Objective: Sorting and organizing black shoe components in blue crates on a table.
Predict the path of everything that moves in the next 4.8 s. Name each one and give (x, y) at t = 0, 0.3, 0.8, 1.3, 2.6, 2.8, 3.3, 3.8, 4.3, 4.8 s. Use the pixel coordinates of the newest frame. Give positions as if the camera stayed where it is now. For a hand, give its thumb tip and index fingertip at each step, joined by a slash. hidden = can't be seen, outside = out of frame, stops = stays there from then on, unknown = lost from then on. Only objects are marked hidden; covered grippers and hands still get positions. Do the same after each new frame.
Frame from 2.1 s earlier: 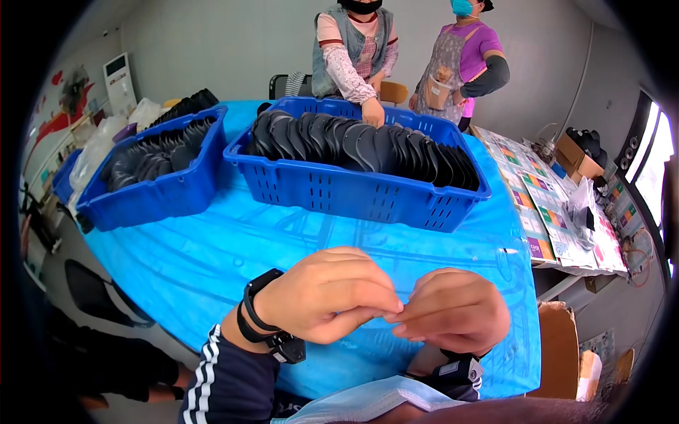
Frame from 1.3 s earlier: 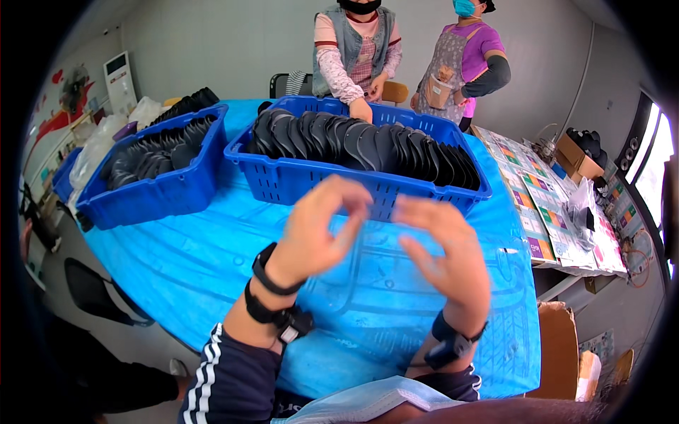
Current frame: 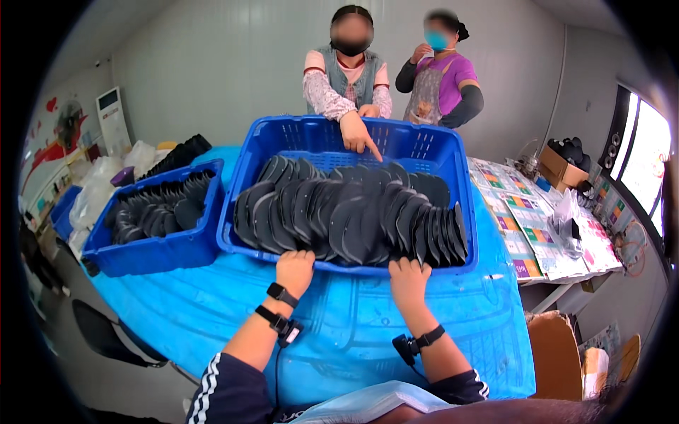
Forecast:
left hand: (308, 264)/(309, 257) (311, 265)/(310, 266) (311, 260)/(311, 255) (310, 273)/(310, 273) (252, 160)/(248, 153) (266, 161)/(257, 157) (277, 168)/(261, 163) (273, 169)/(260, 162) (279, 172)/(267, 163) (291, 173)/(267, 159)
right hand: (396, 268)/(393, 266) (398, 275)/(395, 276) (398, 267)/(396, 266) (399, 283)/(396, 281) (400, 280)/(399, 280) (400, 285)/(398, 281) (401, 281)/(400, 279) (402, 285)/(401, 283) (405, 291)/(402, 284) (407, 290)/(405, 281)

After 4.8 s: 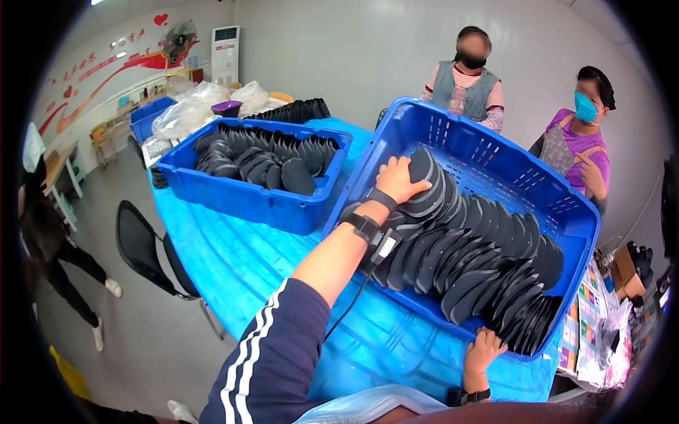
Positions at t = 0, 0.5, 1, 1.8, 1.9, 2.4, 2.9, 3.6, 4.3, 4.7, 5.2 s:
left hand: (429, 184)/(407, 159) (440, 190)/(422, 161) (426, 143)/(414, 160) (386, 176)/(400, 165) (383, 178)/(399, 165) (377, 185)/(396, 168) (373, 200)/(379, 196) (429, 188)/(430, 181) (472, 233)/(461, 232) (467, 233)/(462, 235) (450, 253)/(463, 239)

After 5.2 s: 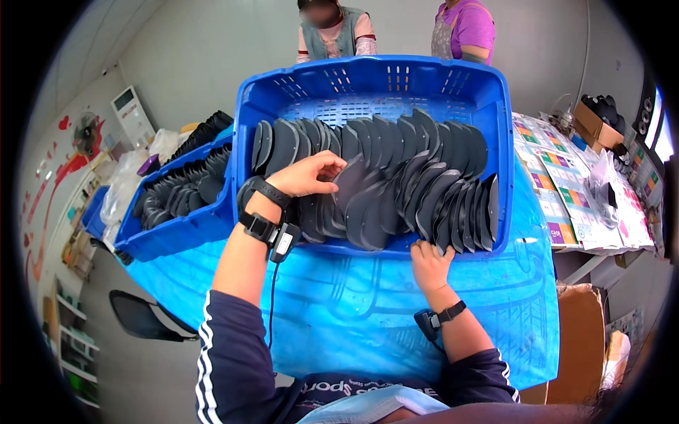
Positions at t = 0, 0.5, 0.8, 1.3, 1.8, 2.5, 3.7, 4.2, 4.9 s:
large blue plastic crate: (375, 158) (372, 161) (372, 162) (380, 162) (376, 154) (335, 152) (350, 165) (349, 163) (375, 210)
left hand: (337, 187)/(346, 168) (339, 199)/(357, 165) (338, 201)/(352, 163) (271, 162)/(264, 151) (279, 174)/(274, 159) (282, 172)/(278, 158) (264, 137)/(265, 135) (274, 168)/(277, 172) (298, 273)/(313, 258)
right hand: (418, 247)/(416, 247) (420, 245)/(418, 246) (420, 245)/(418, 245) (423, 247)/(420, 243) (431, 255)/(429, 242) (354, 201)/(354, 179) (392, 167)/(394, 151) (353, 192)/(346, 167) (454, 252)/(449, 244)

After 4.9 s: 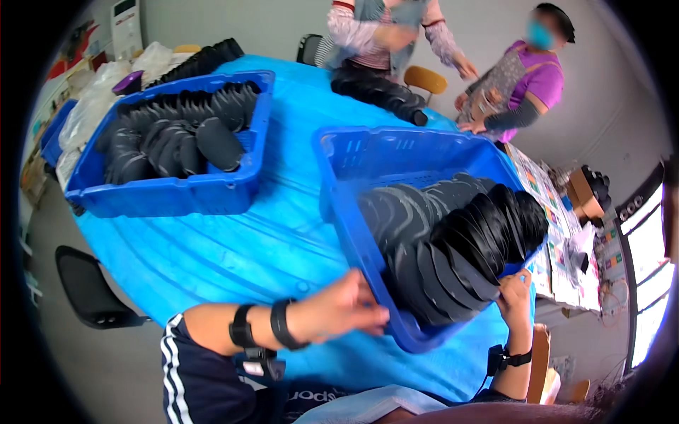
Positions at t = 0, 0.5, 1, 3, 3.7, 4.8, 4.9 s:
large blue plastic crate: (426, 228) (445, 264) stops
dark gray rounded shoe piece: hidden hidden hidden (390, 244) (480, 213) (435, 164) (437, 155)
dark gray rounded shoe piece: hidden hidden hidden hidden (552, 184) (489, 181) (498, 192)
left hand: (387, 310)/(393, 288) (383, 339)/(387, 332) (368, 274)/(384, 249) (409, 211)/(401, 210) (463, 212)/(465, 183) (435, 149)/(431, 135) (431, 143)/(430, 128)
right hand: (496, 292)/(498, 286) (551, 309)/(550, 290) (553, 280)/(581, 268) (422, 298)/(401, 255) (502, 219)/(495, 202) (497, 173)/(487, 180) (499, 181)/(489, 178)

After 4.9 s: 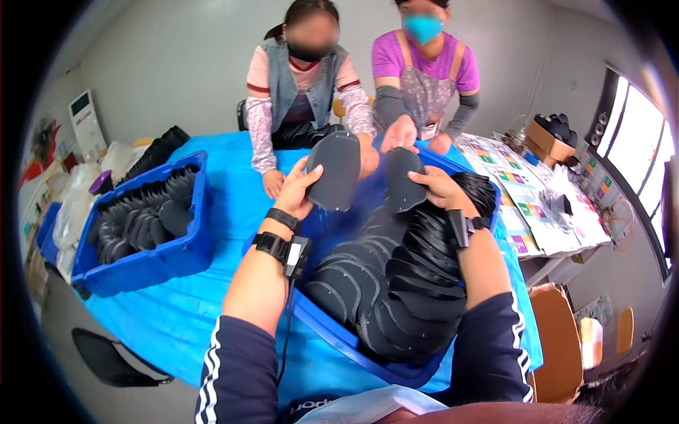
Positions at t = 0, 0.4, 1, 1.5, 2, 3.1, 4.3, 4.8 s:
dark gray rounded shoe piece: (333, 172) (322, 161) (333, 155) (325, 149) (326, 165) (305, 167) (377, 176) (385, 190)
dark gray rounded shoe piece: (404, 179) (406, 171) (434, 172) (423, 169) (422, 157) (435, 180) (386, 238) (399, 243)
left hand: (321, 164)/(321, 152) (292, 159)/(306, 140) (331, 166)/(306, 142) (320, 161)/(306, 151) (297, 151)/(306, 159) (267, 166)/(291, 147) (370, 213)/(327, 181) (381, 230)/(355, 204)
right hand: (411, 169)/(405, 170) (436, 167)/(417, 139) (460, 174)/(442, 138) (452, 167)/(438, 136) (432, 163)/(458, 136) (473, 166)/(460, 162) (372, 224)/(372, 159) (384, 232)/(379, 171)

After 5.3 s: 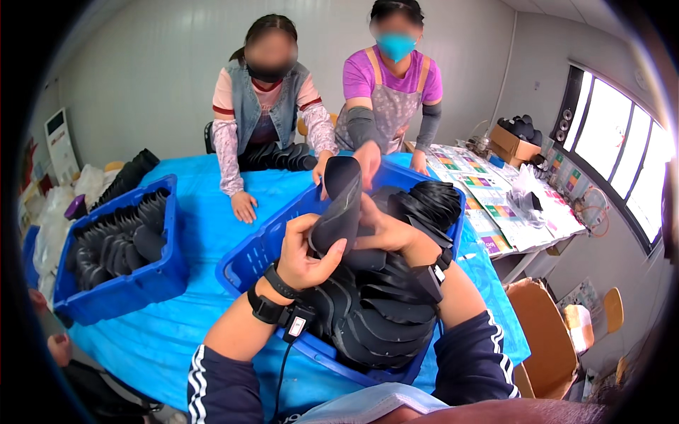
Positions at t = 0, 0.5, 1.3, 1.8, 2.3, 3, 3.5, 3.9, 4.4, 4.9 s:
dark gray rounded shoe piece: (337, 207) (314, 190) (267, 178) (311, 214) (332, 224) (311, 270) (311, 297) (303, 302) (299, 302) hidden
dark gray rounded shoe piece: (364, 254) (358, 246) (375, 187) (375, 187) (375, 187) (375, 187) (375, 187) (375, 187) (375, 187) hidden
dark gray rounded shoe piece: hidden hidden hidden (301, 317) (301, 317) (305, 315) (291, 282) (280, 255) (319, 203) (359, 177)
left hand: (343, 243)/(319, 215) (318, 206)/(298, 182) (263, 178)/(254, 167) (300, 219)/(302, 180) (287, 295)/(301, 276) (287, 312)/(291, 291) (285, 309)/(291, 300) (279, 232)/(278, 233) (317, 164)/(311, 168) (328, 165)/(317, 153)
right hand: (352, 245)/(342, 184) (354, 226)/(350, 180) (360, 209)/(353, 206) (351, 216)/(343, 203) (351, 226)/(341, 216) (332, 254)/(319, 246) (321, 285)/(311, 281) (319, 305)/(306, 300) (315, 303)/(320, 281) (364, 179)/(363, 181)

